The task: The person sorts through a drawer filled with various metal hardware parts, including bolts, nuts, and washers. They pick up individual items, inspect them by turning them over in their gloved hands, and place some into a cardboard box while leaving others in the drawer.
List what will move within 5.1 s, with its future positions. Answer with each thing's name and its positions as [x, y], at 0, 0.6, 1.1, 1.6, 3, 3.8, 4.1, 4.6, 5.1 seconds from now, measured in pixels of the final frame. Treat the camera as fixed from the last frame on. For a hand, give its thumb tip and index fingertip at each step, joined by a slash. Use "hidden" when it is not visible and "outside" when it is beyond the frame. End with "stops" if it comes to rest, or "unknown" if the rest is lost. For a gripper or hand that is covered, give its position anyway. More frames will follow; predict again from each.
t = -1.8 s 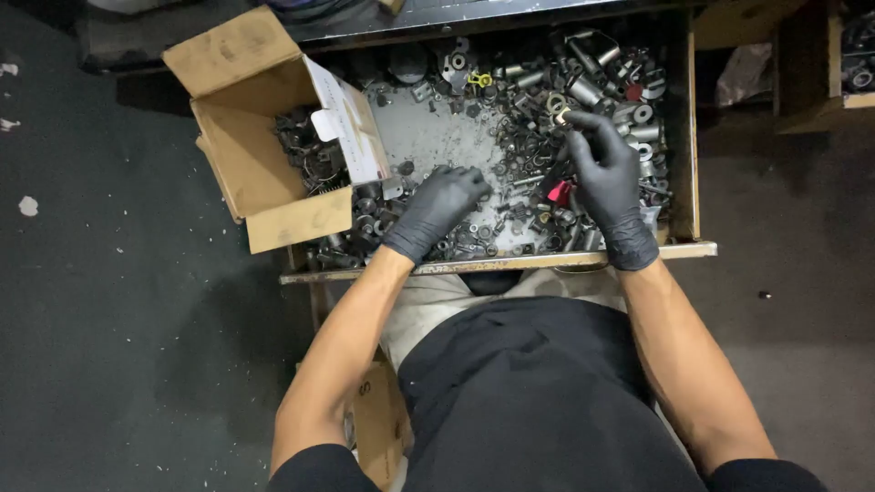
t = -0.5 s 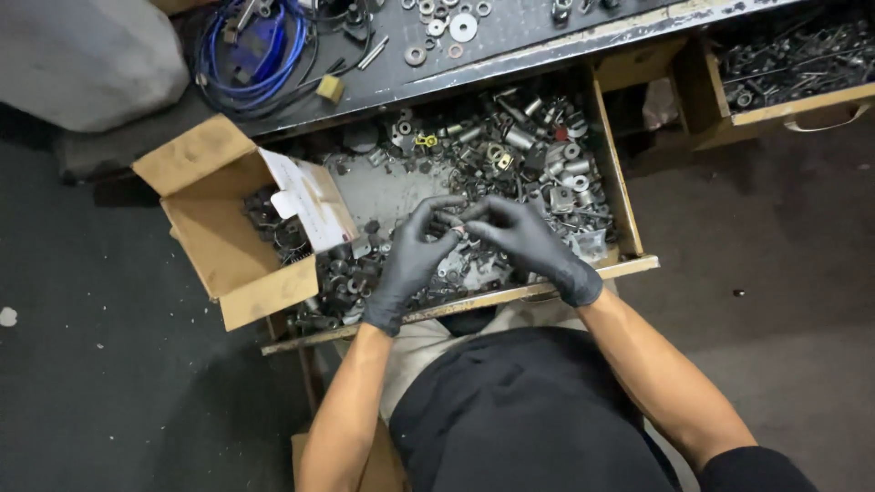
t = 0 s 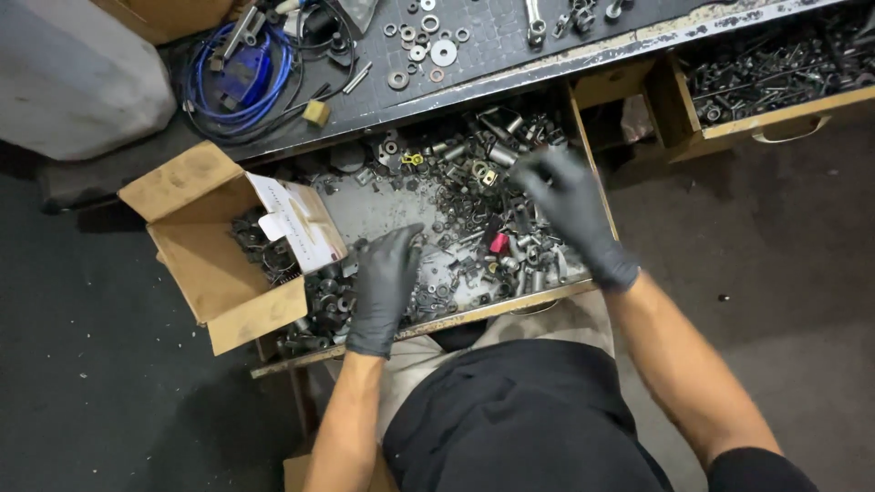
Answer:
square metal clip with hole: hidden hidden hidden hidden [436, 282] [308, 283] hidden hidden hidden
left hand: [418, 250]/[426, 228] [434, 269]/[434, 247] [441, 247]/[436, 223] [446, 211]/[447, 198] [410, 278]/[431, 266] [306, 272]/[309, 271] [256, 247]/[201, 242] [445, 252]/[444, 243] [426, 252]/[410, 216]
right hand: [512, 174]/[514, 166] outside [519, 153]/[510, 147] [513, 151]/[505, 147] [435, 290]/[431, 267] [437, 256]/[427, 208] [497, 182]/[488, 154] [492, 193]/[482, 173] [484, 198]/[477, 178]

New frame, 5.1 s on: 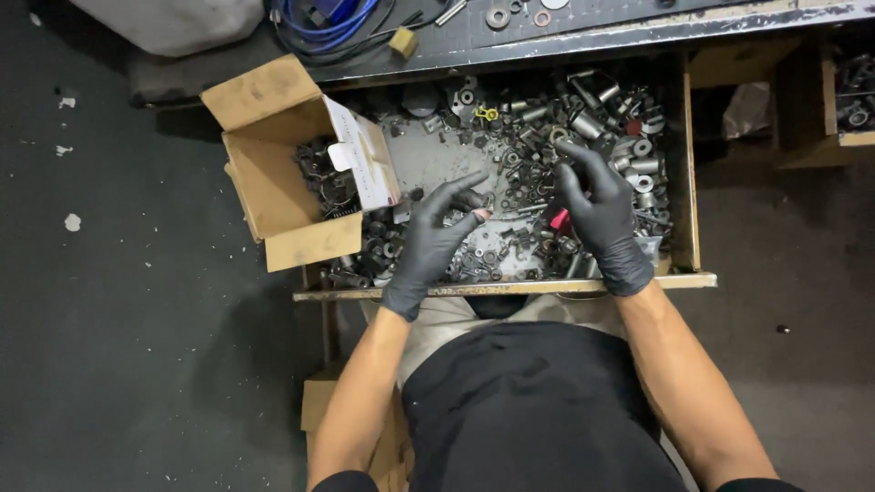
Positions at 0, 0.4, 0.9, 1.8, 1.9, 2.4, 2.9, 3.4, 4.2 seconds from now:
small bolt with square nut: [488, 202] [484, 232] [511, 230] [524, 224] [524, 226] [520, 220] [531, 227] [529, 217] [515, 201]
left hand: [490, 214]/[482, 173] [497, 238]/[482, 213] [519, 241]/[505, 220] [533, 233]/[525, 204] [533, 231]/[528, 205] [529, 220]/[528, 197] [542, 230]/[533, 206] [542, 221]/[528, 200] [511, 199]/[516, 196]
right hand: [563, 170]/[560, 146] [562, 173]/[556, 150] [521, 223]/[512, 207] [534, 215]/[524, 207] [531, 215]/[521, 206] [534, 232]/[536, 237] [544, 224]/[541, 233] [542, 221]/[530, 218] [521, 208]/[520, 189]

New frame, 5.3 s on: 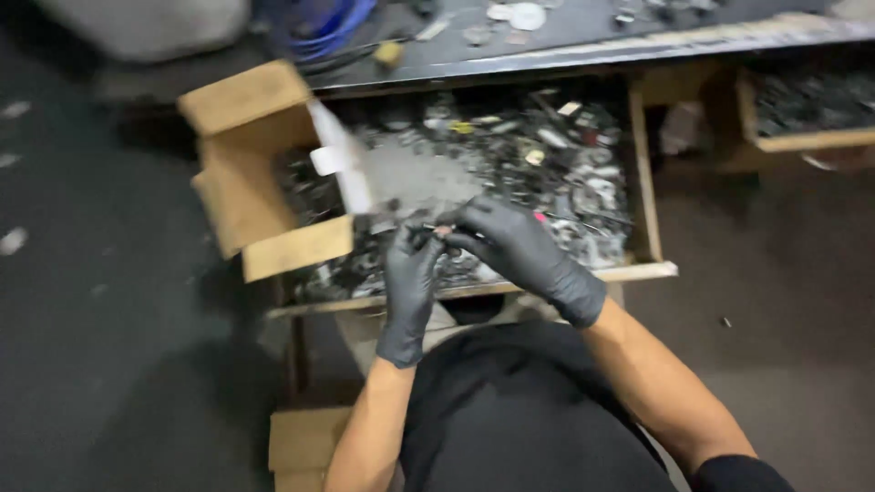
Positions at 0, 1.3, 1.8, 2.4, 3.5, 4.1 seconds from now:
short silver bolt: hidden hidden hidden hidden [480, 205] [571, 199]
left hand: [447, 224]/[437, 224] [490, 274]/[472, 243] [410, 242]/[401, 238] [423, 254]/[430, 209] [480, 211]/[479, 192] [571, 205]/[571, 187]
right hand: [443, 240]/[448, 228] [619, 209]/[617, 189] [472, 256]/[462, 236] [535, 219]/[524, 197] [541, 215]/[528, 196] [567, 206]/[576, 182]

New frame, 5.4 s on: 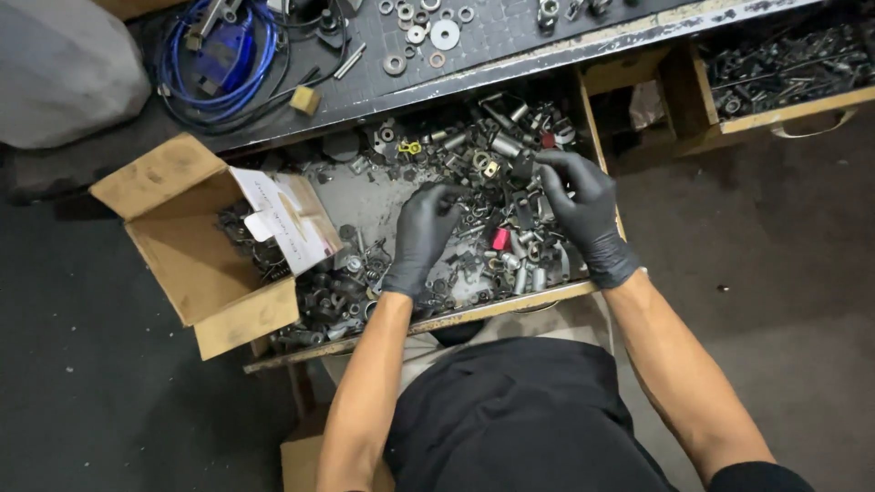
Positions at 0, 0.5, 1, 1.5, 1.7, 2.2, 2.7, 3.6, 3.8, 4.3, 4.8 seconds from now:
small metal clip: hidden [452, 236] [387, 272] hidden hidden hidden hidden hidden hidden hidden hidden
left hand: [463, 214]/[466, 197] [456, 239]/[452, 211] [385, 283]/[389, 258] [319, 251]/[297, 248] [423, 267]/[421, 247] [463, 261]/[460, 231] [439, 243]/[440, 223] [434, 239]/[441, 223] [411, 269]/[410, 268] [435, 302]/[439, 258] [457, 280]/[452, 266]
right hand: [541, 162]/[534, 155] [451, 249]/[449, 216] [429, 258]/[423, 217] [470, 215]/[477, 168] [526, 185]/[529, 147] [543, 229]/[535, 218] [551, 223]/[540, 207] [544, 223]/[533, 208] stops

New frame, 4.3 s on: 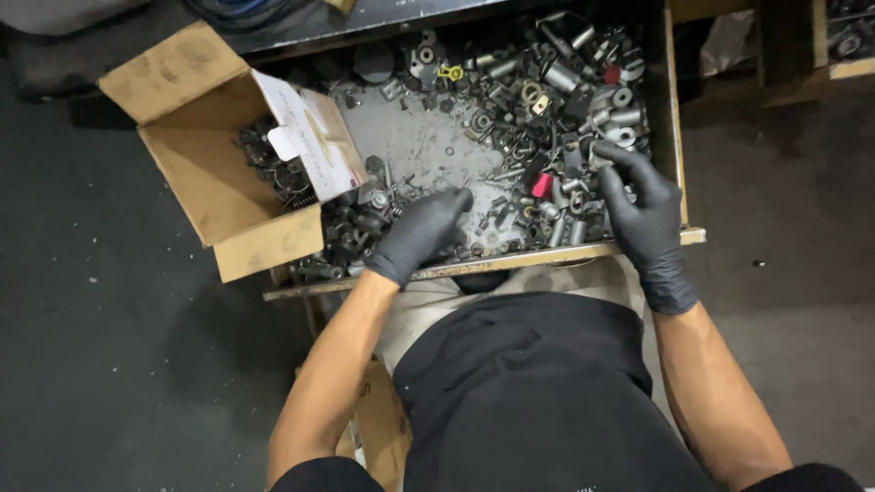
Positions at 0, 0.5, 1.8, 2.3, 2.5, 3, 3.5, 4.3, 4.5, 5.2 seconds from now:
small dark screw: hidden hidden hidden [559, 200] [589, 190] hidden hidden hidden hidden hidden
left hand: [463, 244]/[472, 197] [490, 222]/[486, 206] [499, 219]/[499, 209] [557, 210]/[569, 194] [594, 198]/[597, 182] [664, 221]/[671, 182] [506, 247]/[508, 231] [424, 252]/[407, 206] [499, 228]/[503, 190] [498, 198]/[491, 170]
right hand: [604, 165]/[595, 142] [606, 162]/[598, 141] [654, 158]/[646, 136] [569, 195]/[558, 188] [594, 181]/[584, 181] outside [715, 111]/[710, 90] [590, 173]/[580, 158] [587, 174]/[578, 155] [486, 219]/[484, 178]

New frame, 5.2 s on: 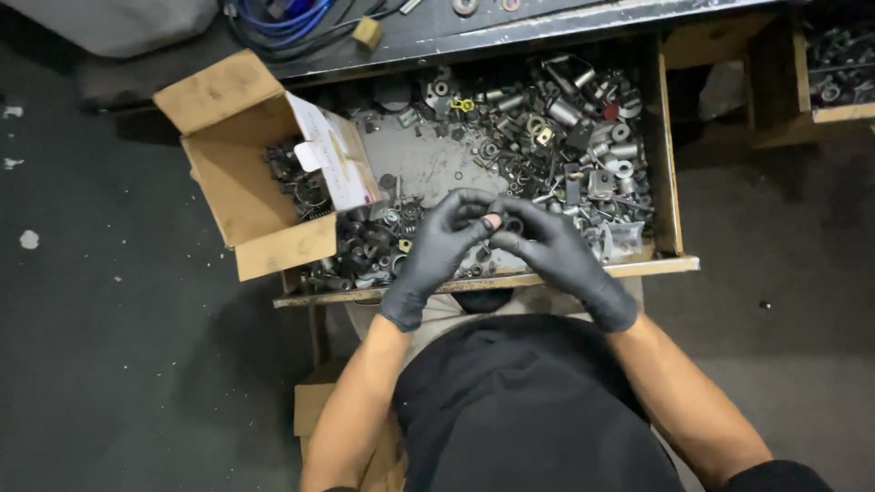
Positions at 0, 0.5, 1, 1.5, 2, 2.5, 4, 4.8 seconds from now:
black ring bushing: [511, 225] [493, 216] [481, 221] hidden hidden hidden hidden hidden
left hand: [499, 220]/[494, 195] [491, 212]/[486, 196] [481, 221]/[480, 205] [238, 207]/[217, 171] [473, 253]/[473, 227] [452, 232]/[459, 208] [516, 220]/[519, 209] [478, 240]/[483, 221]
right hand: [487, 239]/[487, 201] [493, 231]/[484, 210] [485, 230]/[480, 206] [577, 173]/[559, 137] [592, 180]/[591, 146] [585, 183]/[584, 145] [582, 176]/[571, 155] [514, 217]/[503, 201]

